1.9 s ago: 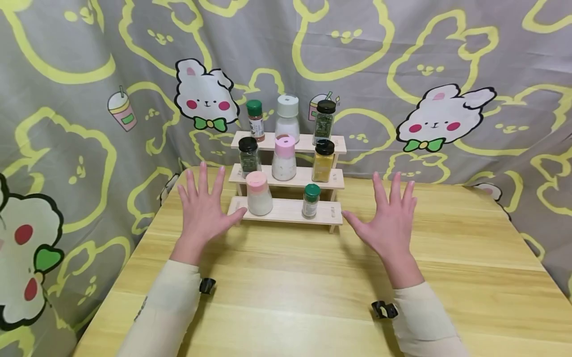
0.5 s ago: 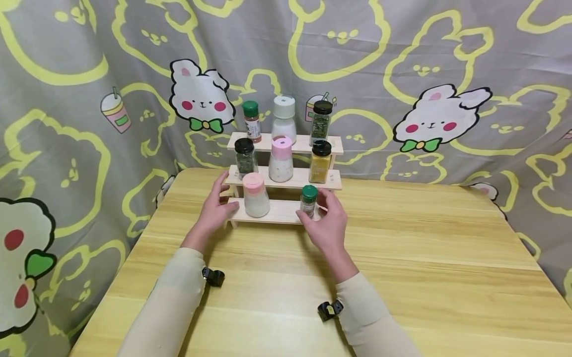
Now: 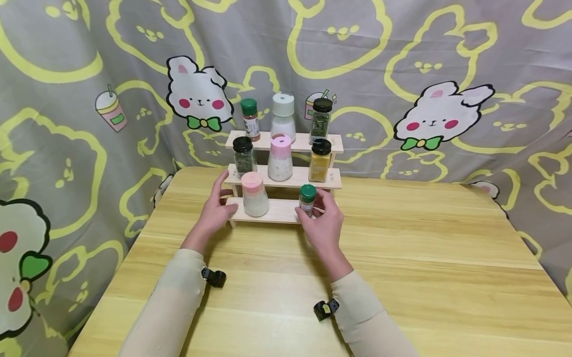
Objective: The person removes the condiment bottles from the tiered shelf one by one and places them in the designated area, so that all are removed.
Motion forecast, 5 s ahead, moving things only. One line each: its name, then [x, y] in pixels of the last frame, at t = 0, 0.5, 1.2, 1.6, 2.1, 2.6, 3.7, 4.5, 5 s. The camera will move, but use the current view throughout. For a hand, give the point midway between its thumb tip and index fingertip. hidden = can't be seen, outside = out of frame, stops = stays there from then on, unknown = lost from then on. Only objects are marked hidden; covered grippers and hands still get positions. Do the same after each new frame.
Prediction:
small green-capped spice bottle: [307, 200] [309, 200] [323, 204] [339, 209] [361, 206] [369, 194] [366, 174] [364, 177] [364, 179]
right hand: [305, 200] [306, 199] [320, 204] [335, 210] [357, 207] [367, 194] [365, 173] [363, 177] [363, 179]

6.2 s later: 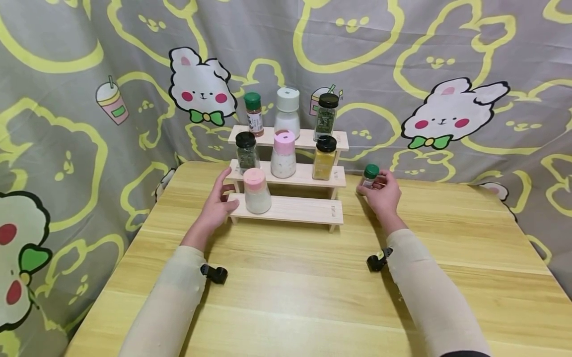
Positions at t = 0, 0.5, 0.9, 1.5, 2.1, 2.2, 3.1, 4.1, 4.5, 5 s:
right hand: [369, 181] [374, 184] [377, 190] [371, 198] [357, 200] [352, 200] [307, 202] [264, 190] [256, 189] [254, 189]

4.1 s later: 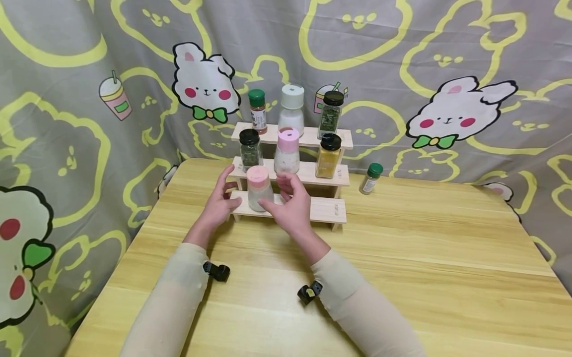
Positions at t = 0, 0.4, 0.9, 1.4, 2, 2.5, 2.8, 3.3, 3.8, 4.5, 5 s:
glass shaker with peach-pink lid: [260, 189] [260, 188] [260, 189] [259, 190] [260, 196] [266, 202] [273, 206] [289, 211] [319, 214] [363, 218] [390, 213]
right hand: [267, 188] [259, 187] [257, 187] [257, 188] [258, 194] [264, 200] [271, 205] [289, 211] [321, 214] [367, 220] [395, 213]

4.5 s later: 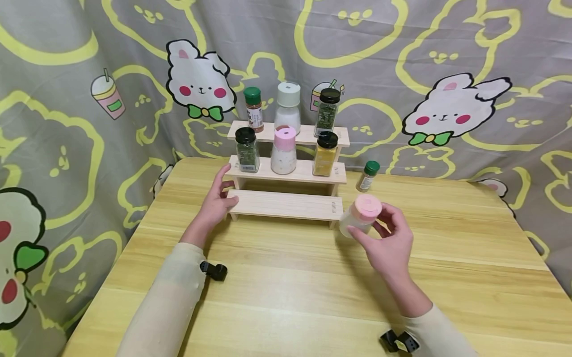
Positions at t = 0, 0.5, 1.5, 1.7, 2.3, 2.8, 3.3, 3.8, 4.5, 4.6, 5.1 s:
glass shaker with peach-pink lid: [360, 216] [387, 211] [410, 182] [410, 177] [406, 172] [404, 174] [400, 177] stops
right hand: [364, 218] [392, 210] [415, 180] [412, 175] [409, 169] [407, 170] [404, 174] [404, 174] [403, 175] [404, 176] [405, 184]

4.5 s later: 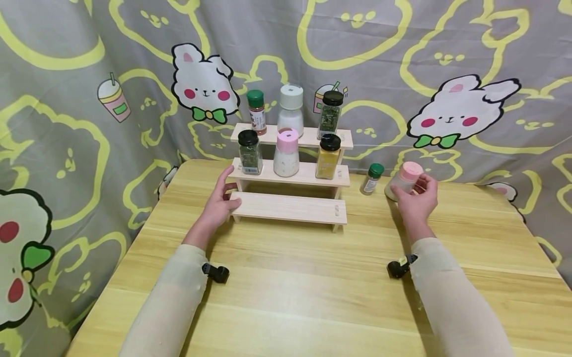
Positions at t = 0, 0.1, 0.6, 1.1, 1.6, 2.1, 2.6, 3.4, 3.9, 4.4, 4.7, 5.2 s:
right hand: [408, 178] [409, 179] [410, 186] [411, 197] [403, 199] [389, 195] [375, 187] [346, 166] [336, 157] [329, 155] stops

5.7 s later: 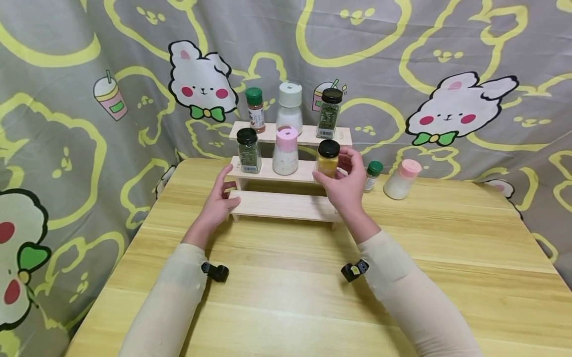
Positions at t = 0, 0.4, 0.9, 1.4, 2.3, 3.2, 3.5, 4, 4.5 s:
black-capped jar of yellow spice: [327, 162] [330, 167] [339, 174] [355, 183] [393, 190] [429, 194] [437, 193] [443, 187] [441, 186]
right hand: [327, 160] [330, 166] [340, 173] [355, 182] [393, 189] [430, 194] [440, 192] [447, 186] [445, 185]

